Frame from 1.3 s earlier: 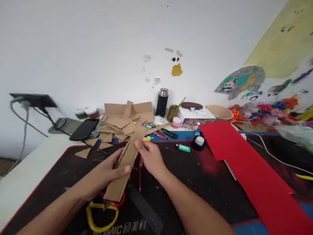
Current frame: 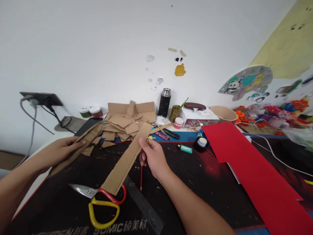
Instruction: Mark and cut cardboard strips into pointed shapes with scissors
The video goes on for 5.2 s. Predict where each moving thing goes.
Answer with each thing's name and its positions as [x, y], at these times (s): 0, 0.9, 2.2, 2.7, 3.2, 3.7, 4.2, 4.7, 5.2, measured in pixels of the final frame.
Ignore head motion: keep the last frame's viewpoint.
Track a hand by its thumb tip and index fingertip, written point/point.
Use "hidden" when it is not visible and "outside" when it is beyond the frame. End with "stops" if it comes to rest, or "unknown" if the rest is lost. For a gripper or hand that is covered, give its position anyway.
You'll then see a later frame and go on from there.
long flat cardboard strip: [128, 159] [130, 155] [120, 135] [122, 129] [133, 138] [123, 136] [119, 137] [123, 138] [122, 139]
pointed cardboard boat hull: [78, 148] hidden [85, 157] stops
steel ruler: [144, 205] [144, 205] [132, 197] [125, 156] [124, 150] [135, 150] [134, 152] [131, 155] [131, 155]
left hand: [91, 141]/[87, 146] [108, 152]/[110, 145] [116, 145]/[110, 153] [111, 141]/[110, 146] [124, 154]/[128, 155] [119, 145]/[124, 153] [122, 148]/[122, 156] [122, 149]/[122, 160] [124, 151]/[122, 162]
right hand: [139, 136]/[143, 150] [139, 136]/[144, 151] [138, 218]/[146, 216] [132, 162]/[141, 166] [134, 155]/[136, 159] [140, 152]/[142, 156] [143, 154]/[144, 162] [143, 157]/[142, 164] [142, 157]/[141, 163]

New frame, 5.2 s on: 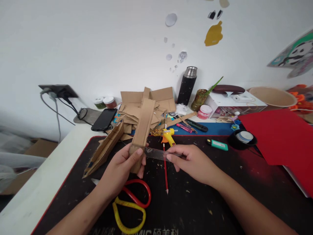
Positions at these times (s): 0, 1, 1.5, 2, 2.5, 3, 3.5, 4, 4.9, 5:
steel ruler: [154, 153] [153, 153] [154, 153] [153, 154] [153, 152] [159, 144] [160, 141] stops
right hand: [166, 155]/[165, 161] [166, 155]/[165, 162] [166, 156]/[165, 163] [166, 156]/[164, 162] [167, 155]/[164, 160] [171, 148]/[172, 157] [173, 145]/[174, 153] [174, 144]/[175, 153] [176, 143]/[174, 149] [176, 143]/[174, 148]

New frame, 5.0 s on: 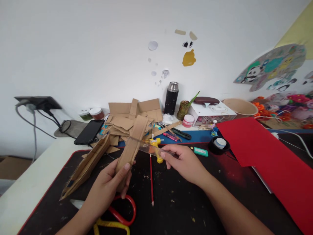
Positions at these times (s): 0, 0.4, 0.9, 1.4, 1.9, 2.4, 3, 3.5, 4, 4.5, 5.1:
long flat cardboard strip: [131, 149] [96, 136] [89, 128] [87, 127] [96, 128] [88, 127] [64, 125] [111, 132] [123, 144] [125, 152] [116, 157]
steel ruler: [148, 149] [147, 146] [125, 177] [118, 174] [122, 175] stops
red and yellow handled scissors: [102, 214] [102, 214] [102, 214] [102, 214] [102, 214] [105, 218] [119, 202] [161, 156] [171, 152] [172, 156] [154, 182]
left hand: [133, 162]/[130, 169] [107, 148]/[103, 150] [98, 146]/[95, 145] [96, 147]/[88, 145] [98, 148]/[94, 146] [89, 146]/[88, 144] [73, 140]/[70, 143] [104, 147]/[100, 146] [107, 148]/[103, 153] [107, 149]/[105, 150] [113, 155]/[118, 155]
right hand: [160, 153]/[159, 158] [159, 152]/[157, 157] [143, 179]/[139, 180] [128, 176]/[126, 170] outside/[110, 212] outside/[112, 218] [123, 234]/[120, 197] [161, 145]/[142, 155] [186, 141]/[149, 148] [161, 151]/[152, 159] [134, 184]/[139, 192]

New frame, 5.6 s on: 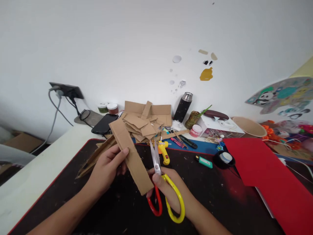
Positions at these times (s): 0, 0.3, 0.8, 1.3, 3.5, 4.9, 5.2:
long flat cardboard strip: [131, 156] [83, 140] [131, 145] [136, 158] [126, 115] stops
red and yellow handled scissors: [159, 176] [162, 172] [161, 175] [159, 179] [157, 163] [154, 163] [154, 163]
left hand: [130, 149]/[130, 153] [109, 141]/[106, 157] [129, 148]/[127, 140] [137, 156]/[133, 153] [126, 113]/[125, 110] stops
right hand: [153, 174]/[145, 184] [151, 169]/[146, 176] [153, 168]/[144, 179] [150, 175]/[141, 190] [146, 161]/[145, 159] [141, 168]/[143, 165] [140, 169]/[142, 165]

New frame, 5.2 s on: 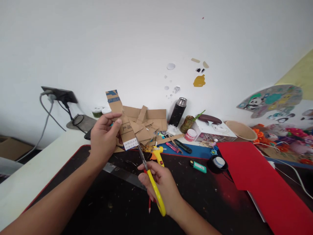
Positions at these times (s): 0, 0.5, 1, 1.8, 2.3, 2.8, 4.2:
long flat cardboard strip: [122, 121] [122, 121] [122, 121] [122, 121] [116, 118] [117, 117] [125, 122]
left hand: [122, 118]/[121, 115] [123, 119]/[122, 116] [124, 120]/[121, 115] [124, 120]/[119, 115] [117, 115]/[112, 111] [117, 115]/[113, 112] [126, 121]/[122, 116]
right hand: [133, 177]/[136, 172] [132, 175]/[136, 172] [132, 174]/[137, 175] [132, 173]/[140, 178] [140, 174]/[134, 172] [136, 180]/[133, 175] [134, 175]/[136, 174]

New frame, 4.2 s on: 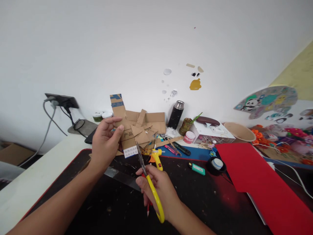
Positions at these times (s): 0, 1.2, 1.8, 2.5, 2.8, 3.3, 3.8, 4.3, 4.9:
left hand: [124, 125]/[121, 120] [125, 127]/[119, 122] [126, 128]/[118, 124] [125, 126]/[117, 123] [125, 125]/[117, 123] [126, 127]/[118, 124] [128, 128]/[120, 125] [126, 126]/[117, 123] [131, 128]/[122, 126]
right hand: [132, 177]/[135, 177] [131, 177]/[140, 183] [136, 178]/[141, 183] [132, 180]/[138, 181] [131, 187]/[133, 175] [132, 187]/[132, 178] [130, 183]/[135, 178] [131, 182]/[135, 179] [128, 185]/[137, 182]

